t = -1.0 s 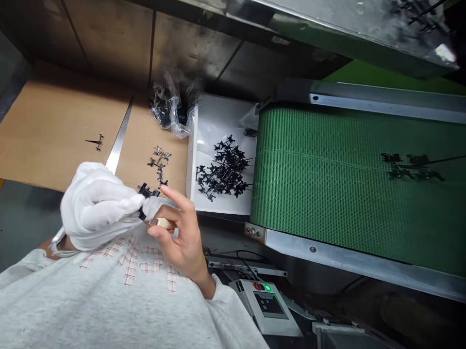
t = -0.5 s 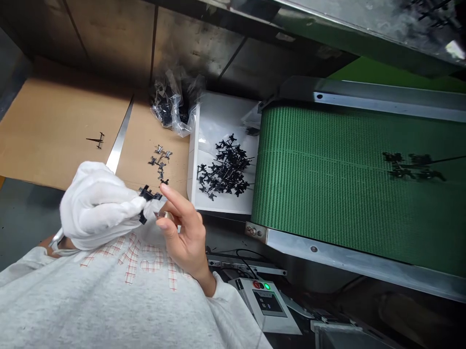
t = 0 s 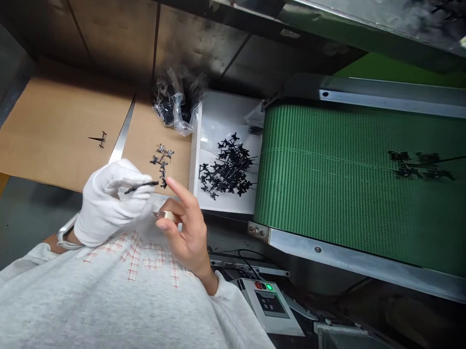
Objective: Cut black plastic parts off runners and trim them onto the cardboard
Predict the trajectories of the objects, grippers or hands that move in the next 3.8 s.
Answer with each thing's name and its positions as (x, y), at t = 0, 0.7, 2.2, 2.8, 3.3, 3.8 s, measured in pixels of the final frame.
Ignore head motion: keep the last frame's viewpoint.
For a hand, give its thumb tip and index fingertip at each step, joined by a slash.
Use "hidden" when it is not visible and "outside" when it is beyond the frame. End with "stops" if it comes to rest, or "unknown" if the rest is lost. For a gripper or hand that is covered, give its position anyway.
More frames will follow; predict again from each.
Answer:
utility knife: (167, 215) (172, 200) hidden (166, 182) (174, 185) (174, 184)
small black plastic part: (142, 186) (158, 197) hidden (130, 170) stops
small black plastic part: (164, 182) (164, 182) (164, 182) (164, 182) (170, 173) (170, 156)
left hand: (150, 183)/(147, 180) (159, 201)/(158, 200) unknown
right hand: (153, 221)/(162, 176) (170, 211)/(160, 190) (172, 174)/(167, 171) (160, 183)/(165, 179) (167, 184)/(172, 180) (159, 181)/(162, 183)

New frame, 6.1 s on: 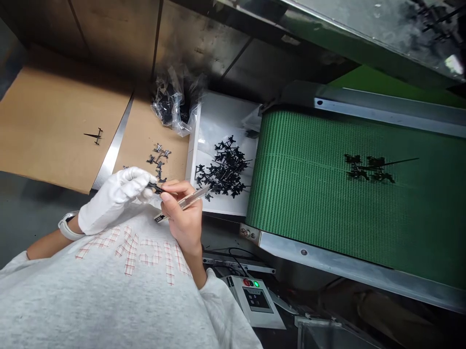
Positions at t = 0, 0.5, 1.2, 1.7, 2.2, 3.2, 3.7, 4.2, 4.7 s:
utility knife: (183, 203) (191, 203) (168, 202) (166, 202) (166, 204) (165, 208) (166, 212) stops
small black plastic part: (155, 188) (163, 192) (157, 188) (157, 193) (158, 195) (161, 201) (162, 205) (159, 209) (156, 210)
left hand: (155, 176)/(151, 183) (167, 193)/(150, 190) (154, 191)/(143, 204) (157, 194)/(140, 210) (157, 199)/(139, 215) (163, 198)/(140, 216) (166, 203)/(140, 220) (161, 203)/(139, 223) (150, 202)/(136, 222)
right hand: (159, 193)/(160, 190) (169, 192)/(165, 188) (161, 207)/(164, 173) (159, 208)/(160, 176) (159, 209)/(158, 178) (157, 214)/(156, 181) (159, 219)/(160, 186) (164, 219)/(154, 191) (166, 215)/(158, 216)

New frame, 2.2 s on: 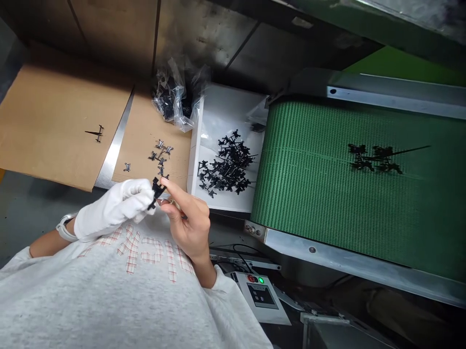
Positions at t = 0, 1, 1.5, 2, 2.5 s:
utility knife: (166, 202) (165, 206) (166, 209) stops
left hand: (157, 196)/(139, 213) (163, 195)/(140, 214) (166, 201)/(141, 218) (161, 200)/(140, 221) (150, 199)/(136, 220)
right hand: (159, 206)/(157, 175) (157, 211)/(155, 177) (160, 217)/(160, 182) (164, 216)/(153, 188) (167, 212)/(159, 214)

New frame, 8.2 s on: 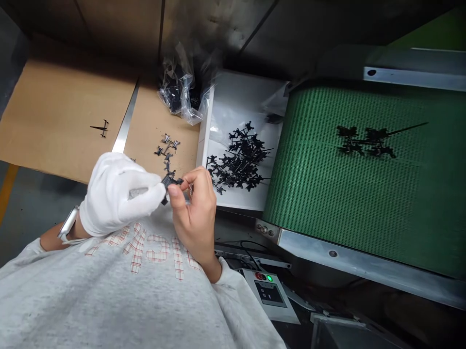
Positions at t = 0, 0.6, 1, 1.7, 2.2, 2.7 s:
utility knife: (186, 189) (189, 192) (189, 192) (190, 191) (186, 189) (175, 197)
small black plastic part: (168, 187) (170, 195) (170, 196) (172, 197) (170, 195) (169, 186)
right hand: (170, 181)/(179, 193) (174, 190)/(178, 193) (178, 193)/(179, 194) (180, 194)/(180, 194) (177, 191)/(176, 194) (159, 211)/(166, 206)

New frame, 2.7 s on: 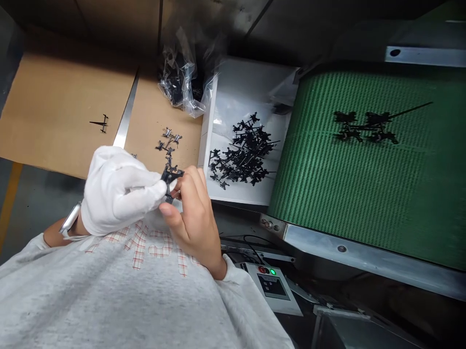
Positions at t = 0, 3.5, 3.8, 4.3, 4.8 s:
utility knife: (177, 192) hidden (176, 165) (177, 169) (186, 172)
small black plastic part: (170, 181) (133, 154) stops
small black plastic part: (173, 167) (173, 167) (172, 167) (167, 169) (171, 178)
left hand: (164, 183)/(155, 192) (134, 164)/(130, 160) (125, 161)/(131, 159) (162, 166)/(160, 172) (181, 175)/(159, 191)

